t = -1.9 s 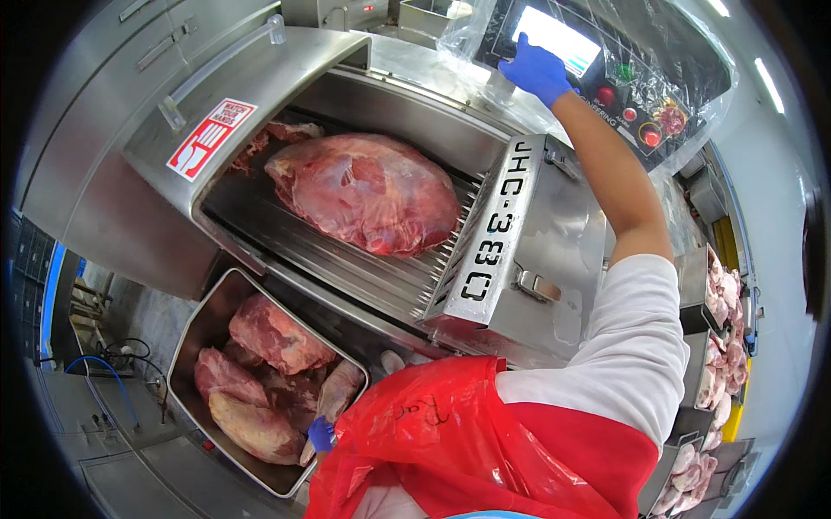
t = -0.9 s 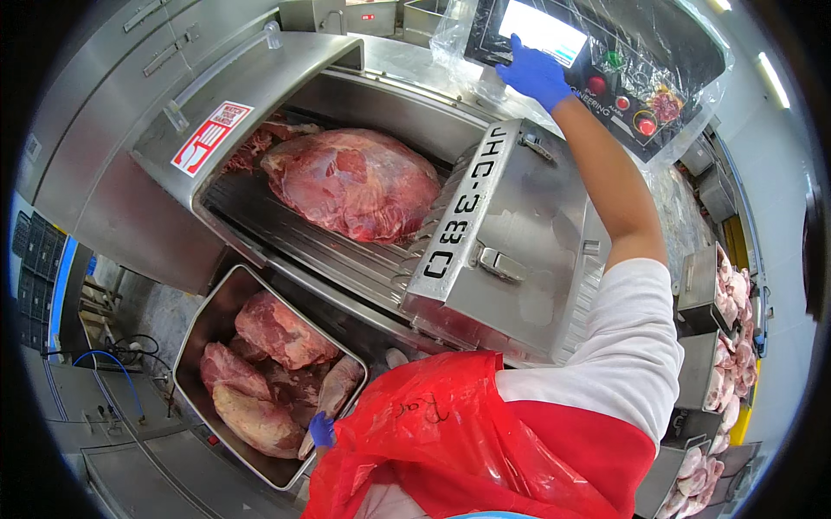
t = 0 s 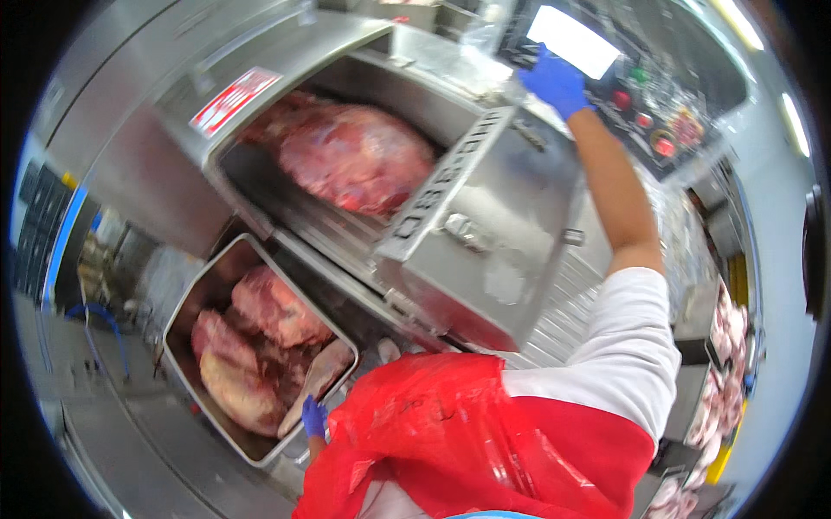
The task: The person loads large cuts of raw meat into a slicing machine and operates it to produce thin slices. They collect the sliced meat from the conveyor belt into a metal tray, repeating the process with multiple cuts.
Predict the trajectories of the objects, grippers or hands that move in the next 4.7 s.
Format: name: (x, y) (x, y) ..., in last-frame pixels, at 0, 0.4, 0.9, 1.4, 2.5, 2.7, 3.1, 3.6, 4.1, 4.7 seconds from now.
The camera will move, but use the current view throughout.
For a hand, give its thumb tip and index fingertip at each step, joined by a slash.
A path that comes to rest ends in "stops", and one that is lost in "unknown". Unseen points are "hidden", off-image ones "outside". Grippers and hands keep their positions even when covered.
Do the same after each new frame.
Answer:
steel meat cart: (260, 350) (260, 350) (260, 350) (260, 350) (260, 354) (255, 358) (249, 355) (246, 354) (250, 343) (210, 312)
left hand: (314, 399)/(312, 390) (313, 395)/(316, 395) (319, 417)/(321, 414) (348, 477)/(351, 473) (306, 511)/(311, 509) (279, 508)/(282, 506) (237, 480)/(243, 481) (178, 418)/(182, 421) (171, 389)/(175, 390) (138, 343)/(142, 347)
right hand: (529, 72)/(552, 44) (566, 84)/(592, 70) (526, 105)/(536, 90) (380, 298)/(388, 239) (318, 423)/(331, 424) (294, 428)/(306, 430) (255, 409)/(269, 414) (252, 433)/(261, 439) (246, 408)/(248, 416) (181, 294)/(185, 304)

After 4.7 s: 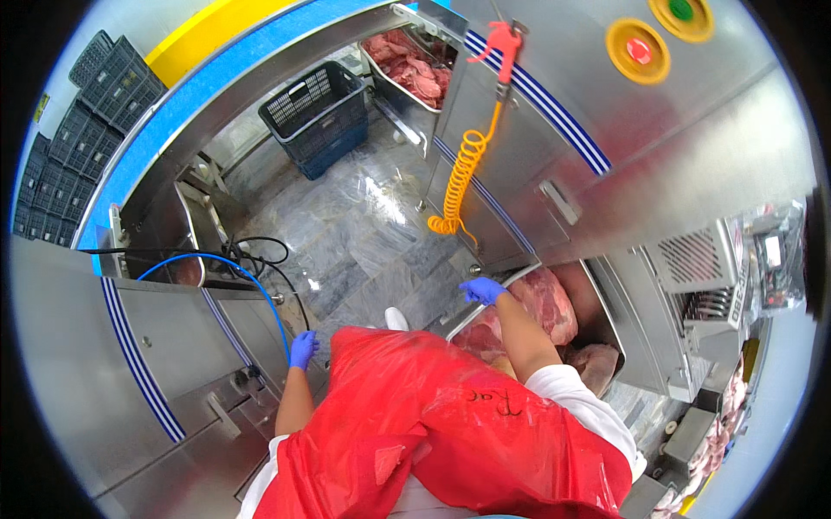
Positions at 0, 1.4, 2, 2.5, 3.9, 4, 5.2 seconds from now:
loose heap of red meat slices: hidden (395, 60) (400, 88) (418, 99) (405, 95) (403, 94) (415, 100)
left hand: (313, 335)/(316, 338) (285, 54)/(285, 46) (260, 50)/(254, 46) (273, 47)/(263, 44) stops
right hand: (458, 288)/(465, 301) (409, 94)/(409, 97) (401, 90)/(402, 87) (455, 128)/(465, 130) (390, 89)/(394, 89) (389, 90)/(393, 90) (428, 108)/(433, 102)

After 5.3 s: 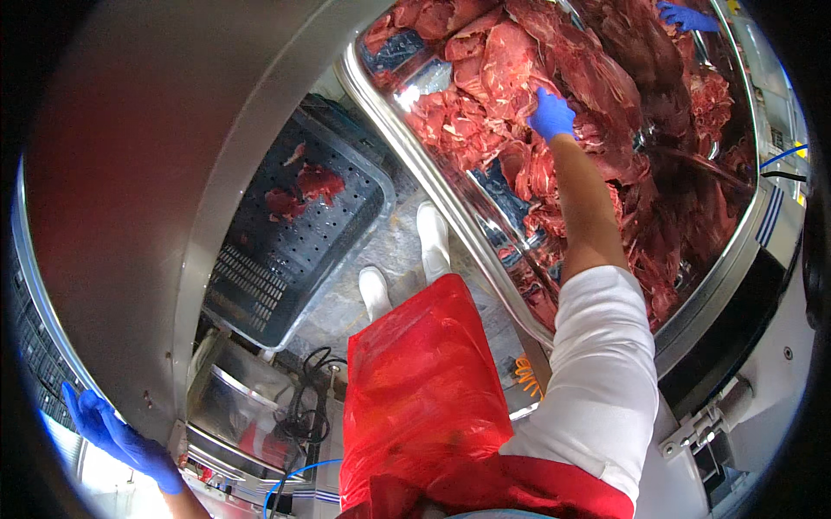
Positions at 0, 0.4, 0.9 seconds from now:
loose heap of red meat slices: (506, 91) (511, 97) (534, 132)
left hand: (98, 408)/(70, 387) (100, 403)/(73, 381) (114, 394)/(78, 373)
right hand: (533, 114)/(539, 99) (524, 129)/(524, 129) (532, 227)/(536, 221)

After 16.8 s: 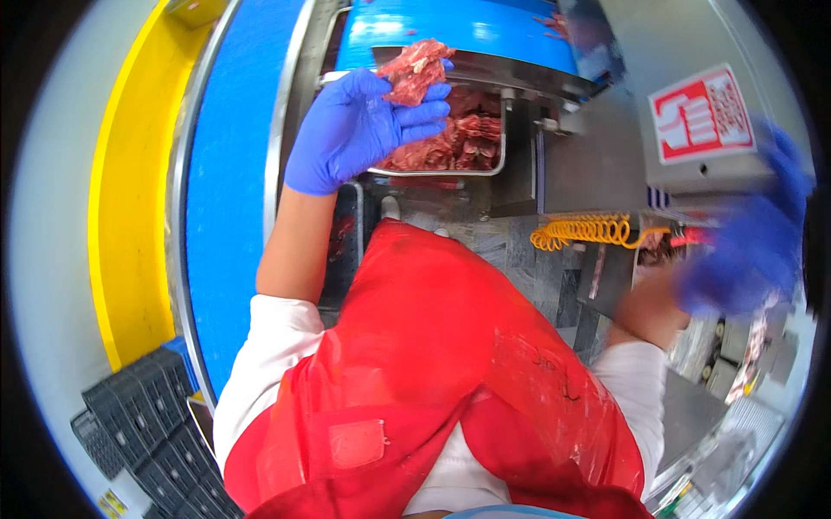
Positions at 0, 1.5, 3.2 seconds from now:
small piece of sliced meat: (415, 71) (417, 100) outside
left hand: (382, 76)/(434, 63) (398, 95)/(406, 107) (474, 5)/outside

